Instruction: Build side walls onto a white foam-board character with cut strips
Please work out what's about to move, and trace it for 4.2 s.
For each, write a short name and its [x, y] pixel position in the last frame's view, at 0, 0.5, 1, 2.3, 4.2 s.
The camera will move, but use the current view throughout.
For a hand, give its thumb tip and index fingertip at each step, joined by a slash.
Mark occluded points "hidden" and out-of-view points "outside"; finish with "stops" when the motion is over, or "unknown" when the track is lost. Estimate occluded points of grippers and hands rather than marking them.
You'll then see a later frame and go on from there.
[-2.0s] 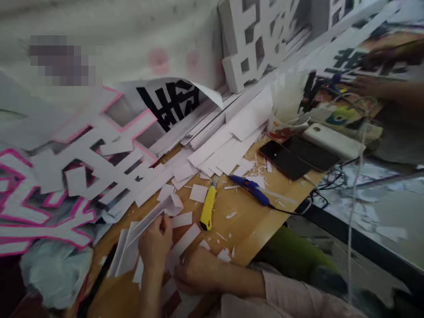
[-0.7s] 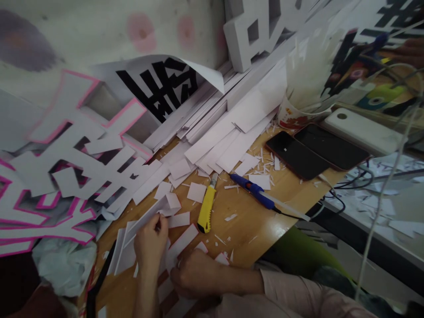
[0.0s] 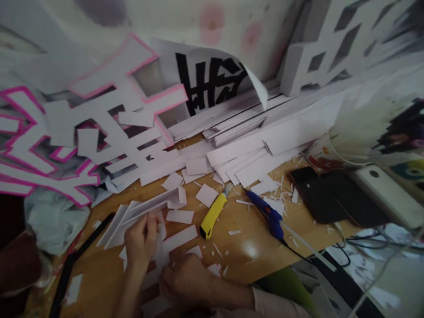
left hand: [154, 214]/[160, 224] [171, 233]/[174, 240] unknown
right hand: [161, 286]/[167, 280] [169, 215]/[175, 218] [168, 208]/[175, 217] [169, 206]/[176, 218] [172, 206]/[180, 217]

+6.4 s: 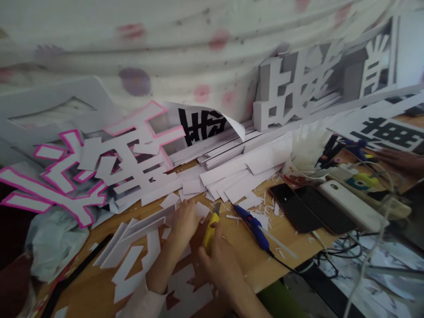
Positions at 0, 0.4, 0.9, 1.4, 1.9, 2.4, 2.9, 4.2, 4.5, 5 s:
yellow utility knife: [211, 229] [216, 244] [213, 242] [209, 250] [204, 252] [204, 250] [195, 249] [183, 250] [188, 252] [209, 248]
small white foam-board piece: [201, 210] [200, 213] [159, 223] [166, 214] [167, 214] [168, 215] [170, 213] [171, 213] [172, 213] [196, 220]
left hand: [199, 215]/[196, 205] [194, 215]/[196, 215] [159, 225]/[161, 223] [167, 221]/[168, 224] [167, 222]/[167, 225] [167, 221]/[168, 224] [165, 221]/[167, 224] [170, 220]/[171, 223] [174, 220]/[176, 225] [192, 218]/[194, 227]
right hand: [204, 246]/[209, 226] [218, 265]/[217, 228] [206, 255]/[215, 237] [203, 261]/[214, 244] [198, 262]/[207, 247] [199, 261]/[206, 245] [194, 258]/[194, 235] [188, 263]/[183, 239] [193, 266]/[188, 239] [214, 263]/[207, 237]

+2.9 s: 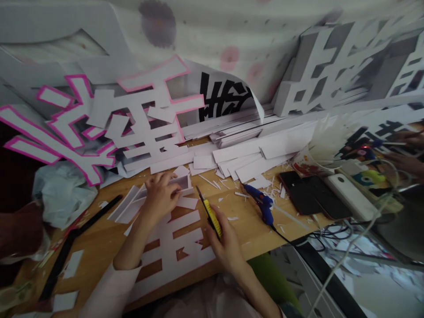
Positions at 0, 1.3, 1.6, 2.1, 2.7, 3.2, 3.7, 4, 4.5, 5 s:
yellow utility knife: [211, 216] [199, 217] [205, 218] [222, 218] [220, 212] [247, 215] [211, 201] [216, 198] [217, 204] [215, 205]
small white foam-board piece: [182, 184] [182, 184] [185, 184] [207, 193] [208, 193] [211, 194] [191, 211] [179, 185] stops
left hand: [178, 190]/[180, 193] [183, 190]/[183, 193] [189, 190]/[189, 195] [206, 191]/[206, 199] [206, 190]/[206, 200] [205, 190]/[206, 192] [186, 208]/[189, 202] [177, 188]/[181, 189] [183, 188]/[185, 184] [183, 188]/[183, 179]
right hand: [208, 224]/[208, 205] [200, 227]/[196, 207] [206, 230]/[201, 208] [223, 231]/[219, 209] [222, 233]/[218, 208] [232, 220]/[240, 202] [199, 213]/[205, 209] [206, 208]/[209, 206] [211, 211]/[212, 208] [210, 213]/[210, 205]

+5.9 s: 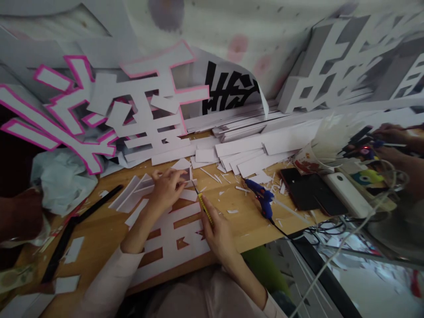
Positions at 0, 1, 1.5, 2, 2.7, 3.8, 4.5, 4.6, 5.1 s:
yellow utility knife: [204, 208] [202, 207] [225, 209] [223, 207] [221, 207] [229, 210] [223, 201] [223, 200] hidden
small white foam-board piece: [185, 176] [186, 176] [212, 186] [216, 187] [207, 182] [187, 180] stops
left hand: [184, 181]/[187, 175] [184, 182]/[185, 178] [206, 183]/[206, 190] [209, 185]/[211, 192] [202, 176]/[196, 179] [187, 185]/[188, 180] [188, 185]/[189, 180] [188, 185]/[189, 181] [187, 186]/[186, 173]
right hand: [203, 214]/[200, 195] [205, 216]/[201, 197] [227, 223]/[223, 201] [225, 225]/[223, 204] [226, 222]/[223, 205] [227, 218]/[225, 205] [223, 209]/[227, 197] [223, 209]/[226, 197] [193, 188]/[188, 181]

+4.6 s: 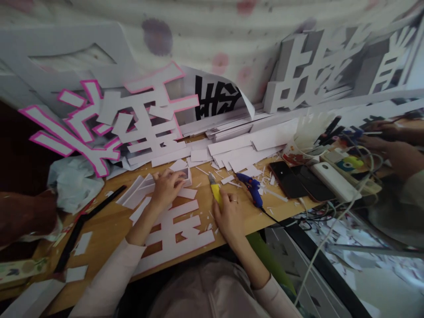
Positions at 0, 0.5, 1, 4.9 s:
yellow utility knife: [216, 193] hidden hidden [218, 204]
left hand: [183, 180]/[185, 176] [183, 181]/[182, 170] [166, 188]/[172, 184] [177, 180]/[181, 182]
right hand: [216, 200]/[219, 190] [188, 181]/[183, 175] [184, 181]/[183, 181] unknown

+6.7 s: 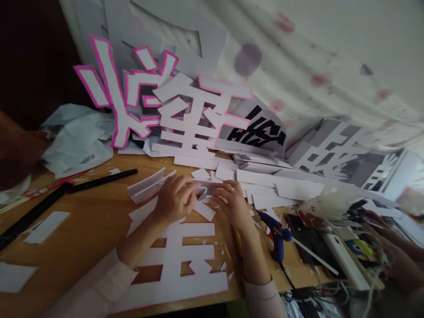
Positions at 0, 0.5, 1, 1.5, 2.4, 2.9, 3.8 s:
small white foam-board piece: [206, 189] [210, 193] [210, 194] [212, 195] [211, 194] [212, 198] [214, 193]
left hand: [192, 190]/[200, 187] [193, 205]/[200, 205] [192, 204]/[200, 203] [193, 204]/[201, 205] [193, 200]/[201, 200] [207, 213]/[203, 214] [310, 267]/[222, 298]

